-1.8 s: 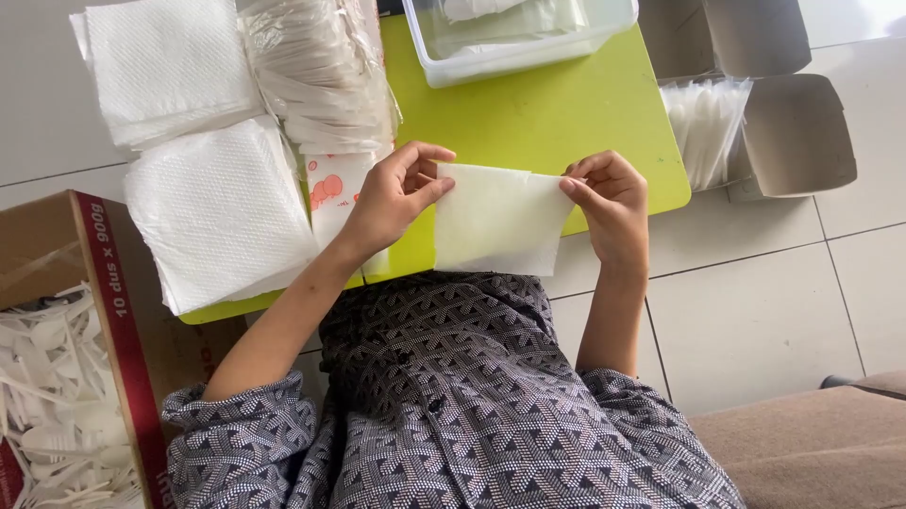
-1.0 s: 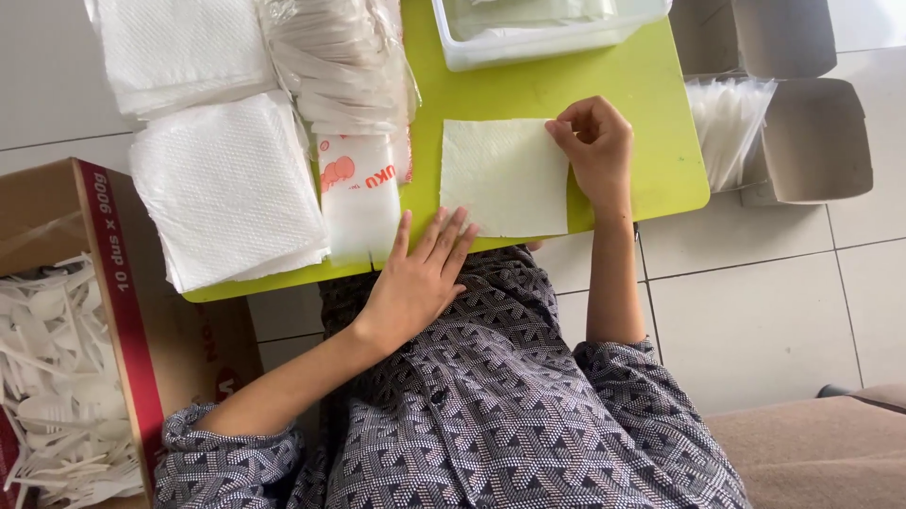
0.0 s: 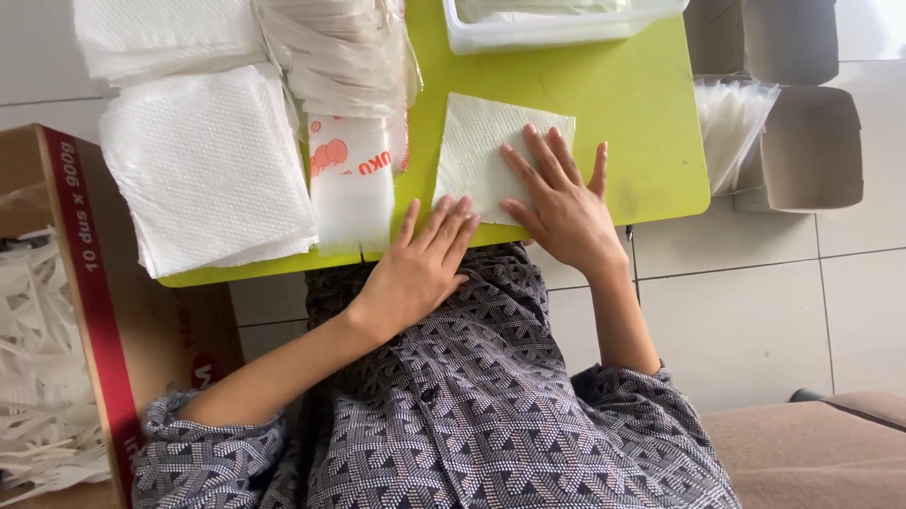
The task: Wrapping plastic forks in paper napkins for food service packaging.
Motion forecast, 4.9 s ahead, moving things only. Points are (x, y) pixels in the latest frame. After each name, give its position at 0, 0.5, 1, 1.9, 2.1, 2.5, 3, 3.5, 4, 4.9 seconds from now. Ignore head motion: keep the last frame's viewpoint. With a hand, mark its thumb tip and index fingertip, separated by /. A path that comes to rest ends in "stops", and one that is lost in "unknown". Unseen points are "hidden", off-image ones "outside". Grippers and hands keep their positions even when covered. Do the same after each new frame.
white paper napkin: (498, 156) (501, 161) (506, 161) (501, 181) (522, 181) (505, 166) (490, 137) (503, 153) (501, 159) hidden
left hand: (469, 280)/(478, 220) (465, 280)/(479, 224) (469, 275)/(480, 221) (476, 226)/(483, 207) (466, 199)/(472, 185) (452, 147)/(446, 121) (500, 253)/(509, 229) (510, 270)/(518, 249) (481, 272)/(494, 242) outside
right hand: (502, 200)/(503, 147) (576, 195)/(572, 146) (544, 250)/(537, 229) (585, 206)/(574, 200) (593, 178)/(592, 163) (622, 128)/(617, 135) (588, 155)/(574, 158) (557, 170)/(538, 169) (563, 157)/(539, 162) unknown

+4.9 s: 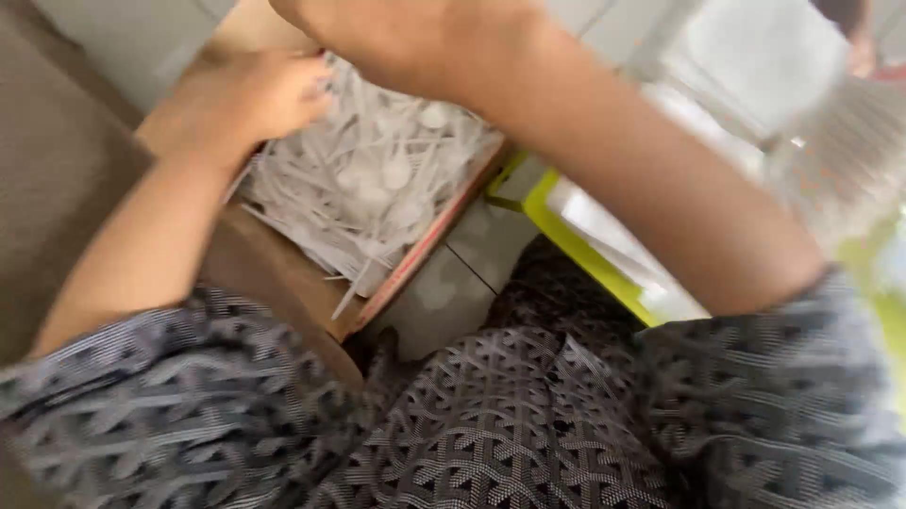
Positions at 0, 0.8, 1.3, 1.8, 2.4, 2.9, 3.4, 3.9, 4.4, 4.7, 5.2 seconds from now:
white plastic spoon: hidden hidden (361, 47) (362, 68) (355, 78) (355, 74) (373, 16) (374, 25) outside outside (321, 29)
white plastic fork: hidden hidden hidden hidden hidden hidden (336, 27) (316, 1) outside outside (342, 45)
left hand: (321, 107)/(314, 87) (370, 160)/(380, 142) (332, 75)/(324, 51) (292, 111)/(297, 84) (330, 137)/(335, 123) (334, 110)/(335, 120) (306, 61)/(320, 69) (286, 13)/(294, 2) (375, 45)/(366, 36) (355, 15)/(343, 7) (298, 16)/outside

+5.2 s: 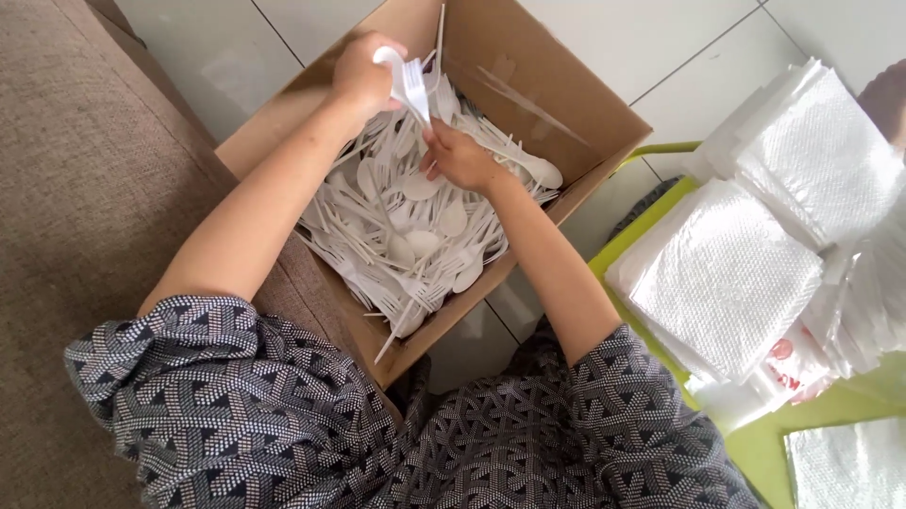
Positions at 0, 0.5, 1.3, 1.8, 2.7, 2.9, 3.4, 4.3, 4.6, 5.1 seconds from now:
white plastic spoon: (402, 82) (415, 104) (506, 107) outside (823, 502) (815, 497) (813, 492) (835, 499) (831, 496) (842, 493)
white plastic fork: (419, 99) (421, 120) (503, 99) outside (823, 502) (815, 497) (813, 492) (835, 499) (831, 496) (842, 493)
left hand: (384, 68)/(408, 54) (426, 91)/(426, 94) (513, 127)/(515, 86) outside (798, 490)/outside (796, 487)/(813, 497) (799, 481)/(803, 484) (813, 479)/(825, 487) (801, 463)/(815, 480) (800, 454)/(822, 476)
right hand: (422, 128)/(419, 130) (429, 142)/(424, 113) (524, 184)/(535, 165) outside/(831, 492) outside outside/(816, 502) (820, 508)/(820, 500) outside outside outside

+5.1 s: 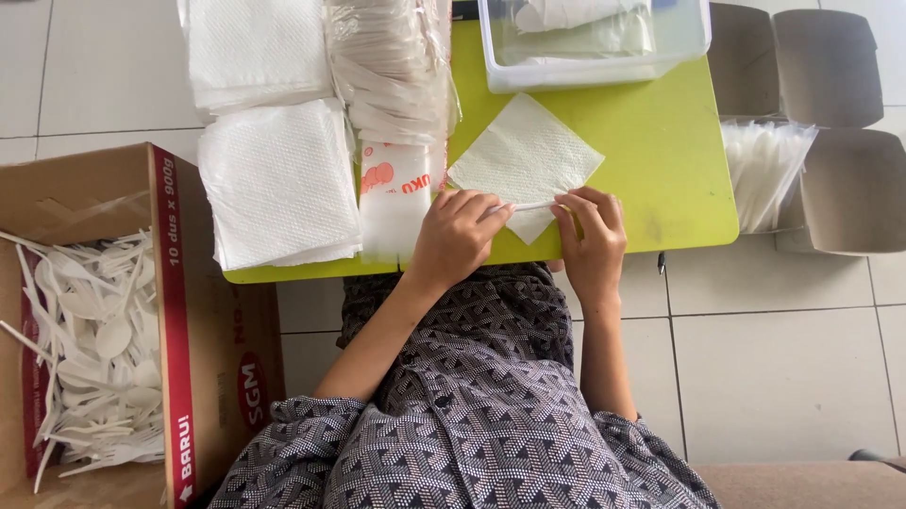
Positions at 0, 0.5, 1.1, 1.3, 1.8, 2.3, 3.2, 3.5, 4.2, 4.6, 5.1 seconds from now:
left hand: (488, 213)/(509, 211) (485, 211)/(506, 208) (483, 212)/(506, 210) (484, 210)/(505, 210) (485, 209)/(505, 209) (493, 207)/(499, 211) (486, 218)/(499, 215) (486, 218)/(501, 210) (491, 221)/(509, 211) (491, 223)/(506, 212) (464, 236)/(476, 217)
right hand: (557, 203)/(561, 196) (551, 202)/(558, 195) (551, 207)/(556, 198) (555, 206)/(561, 195) (568, 208)/(560, 200) (550, 216)/(555, 201) (545, 221)/(537, 194) (530, 203)/(529, 198) (526, 197)/(530, 191) (527, 228)/(533, 211) (542, 238)/(540, 217)

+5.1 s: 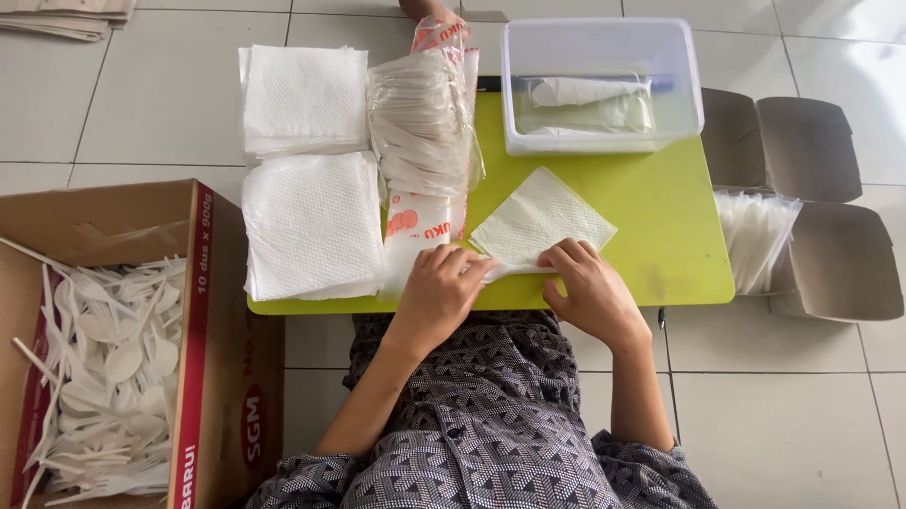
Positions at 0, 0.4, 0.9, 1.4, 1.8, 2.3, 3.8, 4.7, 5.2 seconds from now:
white paper napkin: (542, 226) (538, 234) (538, 238) (540, 238) (537, 237) (533, 249) (522, 255) (521, 275) (520, 276)
left hand: (476, 283)/(488, 266) (486, 289)/(489, 277) (477, 278)/(489, 266) (484, 290)/(491, 265) (470, 284)/(485, 261) (469, 284)/(474, 267) (467, 294)/(465, 281) (466, 289)/(465, 284) (467, 303)/(464, 294)
right hand: (549, 289)/(547, 270) (559, 288)/(549, 269) (558, 280)/(548, 270) (562, 281)/(552, 268) (564, 285)/(551, 266) (567, 279)/(557, 269) (573, 276)/(560, 257) (567, 274)/(564, 256) (563, 275)/(560, 268)

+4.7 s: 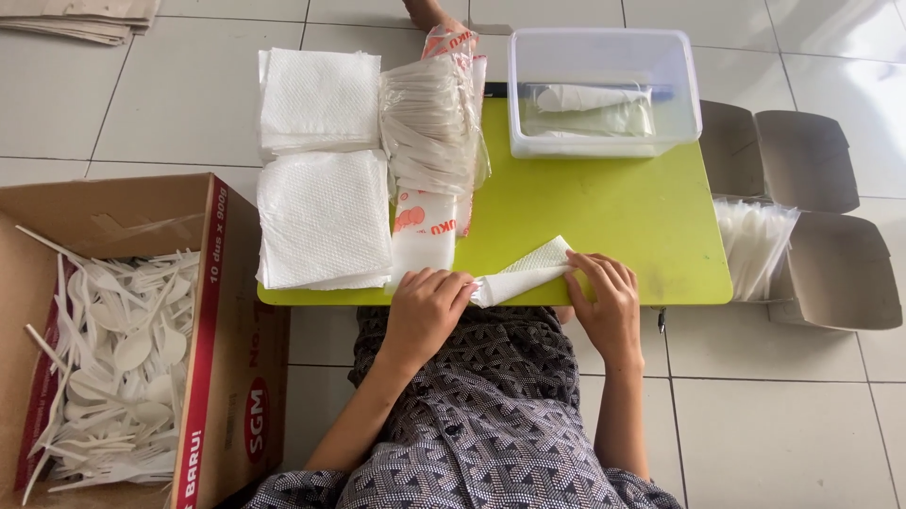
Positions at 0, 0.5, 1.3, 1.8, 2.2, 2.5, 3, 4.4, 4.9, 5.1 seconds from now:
white paper napkin: (527, 274) (526, 275) (516, 278) (508, 281) (490, 276) (473, 284) (462, 297) (547, 217) stops
clear plastic sleeve: hidden hidden hidden hidden hidden hidden (420, 252) (425, 262) (427, 264) (427, 277)
left hand: (473, 286)/(472, 282) (474, 300)/(471, 291) (480, 302)/(471, 282) (475, 291)/(469, 273) (454, 285)/(446, 260) (447, 297)/(449, 274) (427, 314)/(427, 284) (424, 302)/(421, 262) (414, 310)/(418, 285) (414, 310)/(423, 307)
right hand: (572, 275)/(569, 257) (567, 276)/(565, 269) (561, 278)/(565, 265) (549, 292)/(558, 282) (527, 285)/(532, 279) (512, 284)/(515, 280) (499, 286)/(503, 285) (492, 242)/(489, 241) stops

